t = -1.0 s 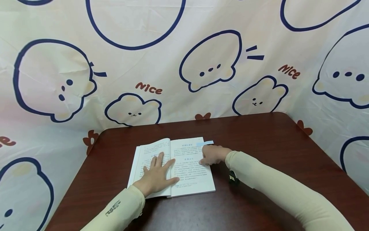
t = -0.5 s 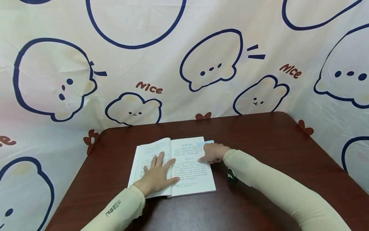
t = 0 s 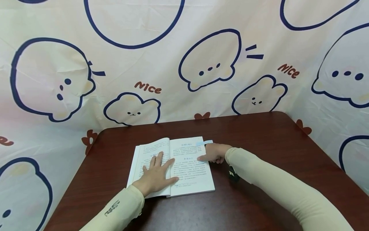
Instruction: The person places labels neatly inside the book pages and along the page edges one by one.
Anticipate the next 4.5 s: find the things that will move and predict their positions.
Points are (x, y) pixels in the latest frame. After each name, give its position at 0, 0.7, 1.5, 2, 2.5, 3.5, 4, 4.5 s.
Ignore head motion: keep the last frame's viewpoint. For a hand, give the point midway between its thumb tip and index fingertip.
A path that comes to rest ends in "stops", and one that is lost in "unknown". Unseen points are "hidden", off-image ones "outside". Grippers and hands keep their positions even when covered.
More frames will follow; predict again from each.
right hand: (198, 161) (202, 161) (200, 163) (203, 163) (205, 163) (206, 163) (203, 163) (199, 163)

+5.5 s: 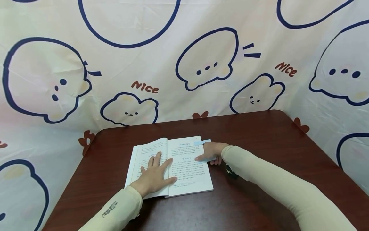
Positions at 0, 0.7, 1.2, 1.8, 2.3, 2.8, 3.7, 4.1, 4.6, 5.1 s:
right hand: (196, 159) (197, 160) (200, 161) (203, 160) (205, 161) (205, 163) (204, 162) (200, 164) stops

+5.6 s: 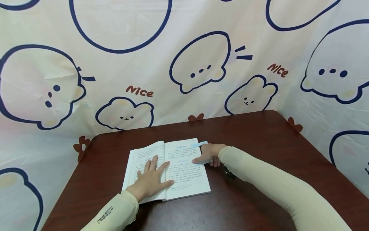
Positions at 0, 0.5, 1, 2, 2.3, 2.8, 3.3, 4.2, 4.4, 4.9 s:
right hand: (194, 162) (195, 161) (199, 163) (203, 162) (204, 161) (207, 158) (211, 158) (216, 157) stops

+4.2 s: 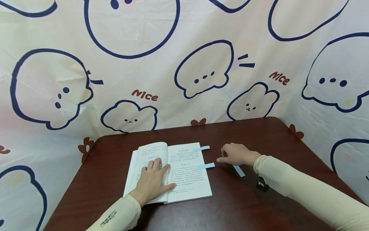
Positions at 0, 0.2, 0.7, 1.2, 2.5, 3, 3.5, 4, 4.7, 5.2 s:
light blue sticky label: (205, 166) (205, 166) (205, 166) (205, 166) (207, 157) (205, 154) (200, 138) (197, 137) (188, 130) (170, 135)
left hand: (169, 175) (169, 175) (171, 180) (175, 186) (172, 181) (171, 177) (165, 170) (167, 172) (168, 170) (164, 175)
right hand: (218, 161) (218, 161) (220, 162) (220, 163) (220, 168) stops

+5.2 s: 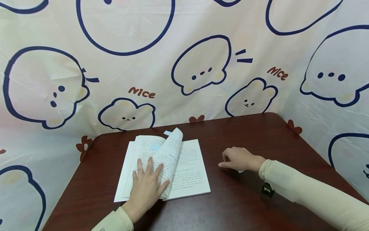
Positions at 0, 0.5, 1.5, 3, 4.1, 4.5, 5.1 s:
light blue sticky label: (168, 133) (154, 142) (125, 163) (126, 175) stops
light blue label pad: (240, 171) (240, 171) (240, 171) (240, 171) (240, 171) (234, 164) (234, 163)
left hand: (162, 173) (156, 173) (159, 167) (163, 172) (169, 176) stops
right hand: (220, 165) (220, 165) (219, 166) (220, 165) (225, 160) (229, 163) (230, 165)

